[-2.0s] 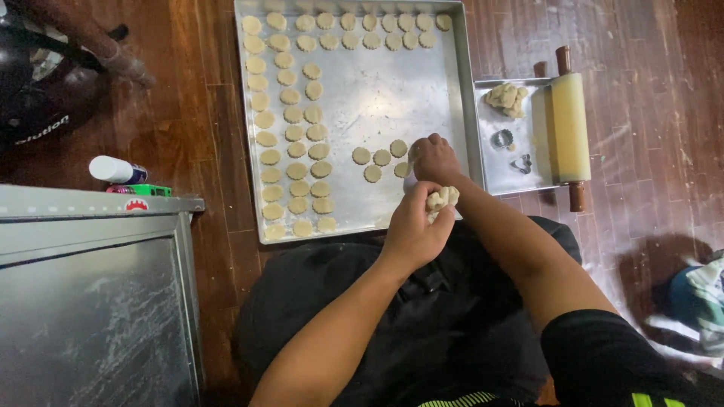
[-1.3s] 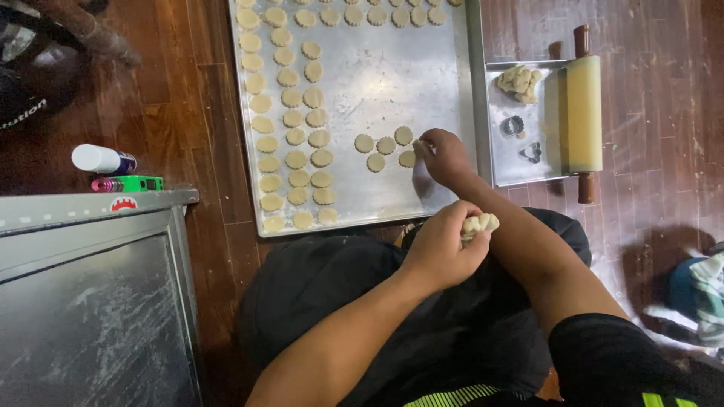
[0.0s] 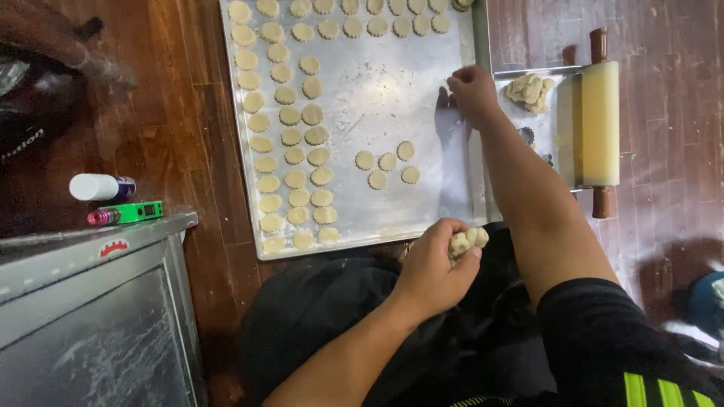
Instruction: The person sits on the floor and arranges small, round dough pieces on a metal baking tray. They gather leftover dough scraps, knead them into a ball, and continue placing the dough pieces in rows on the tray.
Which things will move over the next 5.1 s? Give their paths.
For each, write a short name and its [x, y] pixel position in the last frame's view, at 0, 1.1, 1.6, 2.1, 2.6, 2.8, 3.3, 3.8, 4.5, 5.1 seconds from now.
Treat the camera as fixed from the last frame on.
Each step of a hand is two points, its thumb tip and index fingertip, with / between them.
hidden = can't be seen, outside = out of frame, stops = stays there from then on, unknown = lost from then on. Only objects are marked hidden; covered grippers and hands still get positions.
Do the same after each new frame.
handful of dough scraps: [466, 242] [457, 230] [459, 234] [459, 235] [459, 234] [460, 235] [461, 234] [464, 233] stops
left hand: [476, 250]/[469, 242] [467, 234]/[462, 226] [469, 241]/[462, 233] [469, 240]/[462, 231] [469, 240]/[463, 228] [469, 242]/[462, 229] [471, 243]/[461, 225] [474, 245]/[467, 221] stops
right hand: [453, 78]/[453, 77] outside outside [471, 12]/[471, 10] [432, 28]/outside [438, 29]/[463, 5] [366, 165]/[363, 150] [375, 159]/[370, 136] [369, 167]/[372, 148] [364, 168]/[365, 144]

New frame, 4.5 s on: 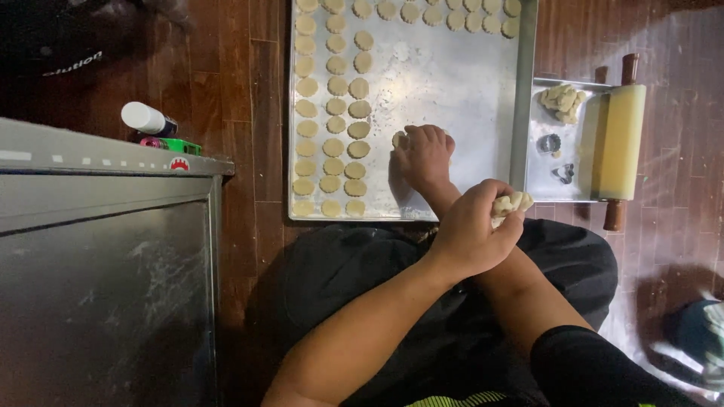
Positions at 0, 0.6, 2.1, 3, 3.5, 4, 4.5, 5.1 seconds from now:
handful of dough scraps: [510, 206] [512, 206] [511, 205] [509, 203] [510, 204] [510, 203] [483, 181] [466, 175]
round fluted dough piece: [400, 140] [401, 139] [400, 134] [400, 135] [400, 131] [400, 128] [397, 63] [388, 37]
left hand: [520, 214]/[510, 193] [522, 217]/[513, 196] [521, 216]/[511, 195] [520, 214]/[509, 194] [522, 214]/[511, 195] [522, 212]/[509, 195] [495, 186]/[488, 176] [470, 181]/[466, 168]
right hand: [401, 149]/[405, 132] [395, 151]/[400, 127] [410, 141]/[411, 126] [403, 142]/[407, 126] [407, 141]/[399, 132] [403, 130]/[403, 133] [404, 59]/[404, 45] [389, 47]/[393, 33]

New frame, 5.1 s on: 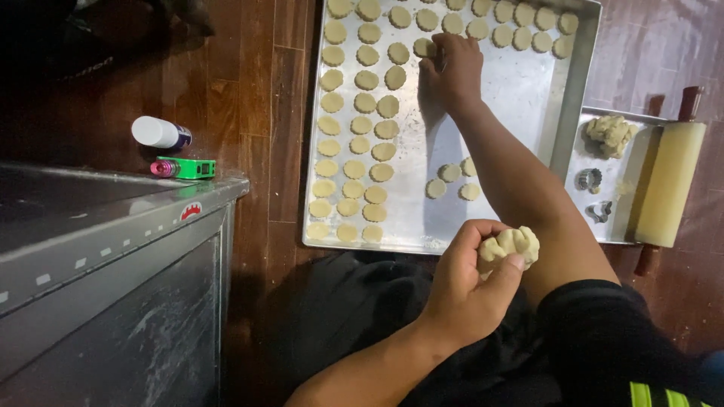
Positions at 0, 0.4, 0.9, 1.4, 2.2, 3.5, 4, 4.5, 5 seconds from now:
handful of dough scraps: [509, 248] [510, 248] [507, 242] [550, 296] [541, 282] [545, 284] [547, 286] [525, 249] [509, 247]
round fluted dough piece: [468, 167] [468, 167] hidden hidden hidden [472, 178] [477, 185] [465, 60] [451, 51]
left hand: [514, 258]/[508, 238] [517, 259]/[510, 239] [512, 252]/[506, 234] [560, 310]/[549, 285] [555, 296]/[541, 273] [560, 300]/[545, 276] [559, 298]/[547, 275] [533, 260]/[524, 241] [510, 245]/[504, 231]
right hand: [424, 60]/[430, 45] [428, 51]/[429, 45] [398, 77]/[418, 37] [477, 162]/[469, 147] [469, 181]/[466, 165] [476, 172]/[474, 168] [479, 180]/[476, 177] [469, 66]/[469, 51] [456, 51]/[459, 42]

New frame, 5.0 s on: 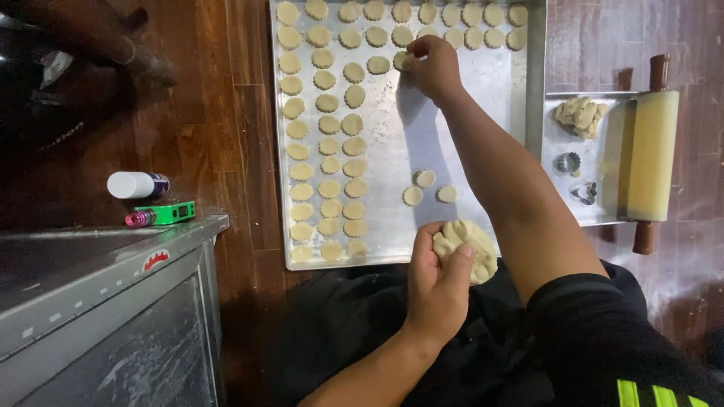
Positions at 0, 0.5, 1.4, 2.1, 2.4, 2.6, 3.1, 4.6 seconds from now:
handful of dough scraps: [466, 249] [471, 249] [521, 286] [517, 283] [515, 284] [516, 282] [510, 271] [500, 261]
round fluted dough piece: [425, 179] [425, 179] [425, 179] [423, 183] [422, 185] [426, 187] [432, 167] [427, 63]
left hand: [465, 248]/[461, 233] [472, 249]/[466, 236] [536, 300]/[521, 274] [532, 301]/[517, 273] [530, 302]/[516, 274] [530, 301]/[518, 273] [520, 280]/[509, 258] [511, 272]/[500, 252]
right hand: [406, 60]/[407, 52] [409, 58]/[406, 51] [429, 149]/[424, 145] [435, 186]/[424, 181] [437, 185]/[428, 181] [439, 185]/[434, 183] [441, 138]/[441, 133] [431, 64]/[431, 55]

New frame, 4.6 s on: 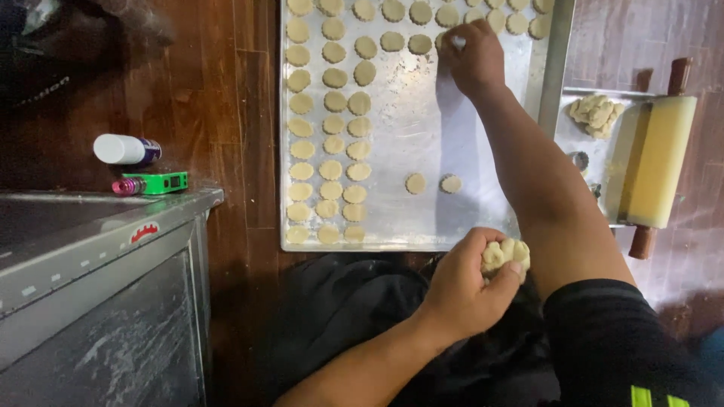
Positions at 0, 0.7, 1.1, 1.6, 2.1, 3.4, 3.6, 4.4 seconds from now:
handful of dough scraps: [506, 257] [516, 279] [515, 279] [516, 277] [514, 278] [505, 256] [519, 278] [528, 302]
round fluted dough piece: [415, 183] [407, 182] [403, 182] [409, 187] [403, 209] [469, 49] [468, 41] [468, 41]
left hand: [516, 269]/[505, 248] [527, 293]/[516, 266] [526, 294]/[516, 266] [529, 295]/[516, 263] [527, 292]/[514, 263] [515, 265]/[505, 246] [526, 290]/[517, 270] [537, 321]/[528, 293]
right hand: [446, 45]/[448, 35] [412, 192]/[408, 180] [415, 195]/[411, 180] [419, 190]/[418, 186] [410, 214]/[411, 212] [475, 50]/[480, 38] [465, 128]/[463, 129] [446, 191]/[448, 186]

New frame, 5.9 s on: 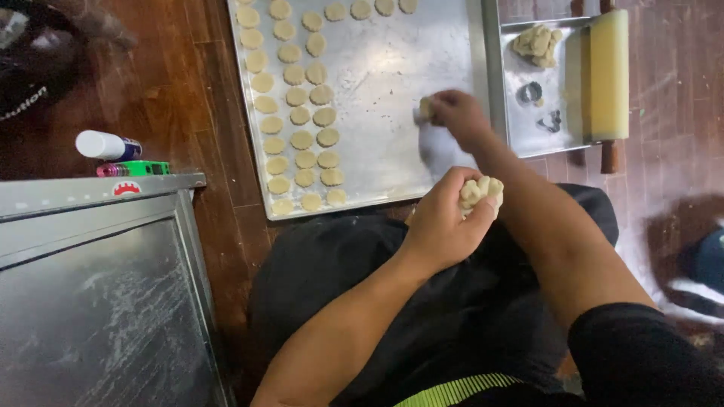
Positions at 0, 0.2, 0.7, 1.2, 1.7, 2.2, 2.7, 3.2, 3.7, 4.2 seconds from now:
handful of dough scraps: [481, 194] [466, 179] [464, 166] [466, 173] [464, 170] [436, 158] [437, 167] [438, 174] [442, 174] [446, 174]
round fluted dough piece: [427, 109] [434, 46] outside outside outside [434, 3] stops
left hand: [489, 203]/[481, 183] [476, 185]/[467, 176] [471, 169]/[464, 163] [473, 175]/[465, 168] [470, 170]/[463, 163] [439, 146]/[432, 151] [447, 187]/[446, 191] [424, 154]/[432, 166] [436, 145]/[440, 156] [428, 149]/[437, 170]
right hand: [433, 102]/[431, 97] [434, 54]/[435, 49] outside [428, 7]/[433, 3] [427, 6]/[433, 3] [457, 136]/[433, 143] [465, 164]/[440, 163] [456, 147]/[435, 145] [446, 148]/[440, 150] [460, 137]/[445, 153]

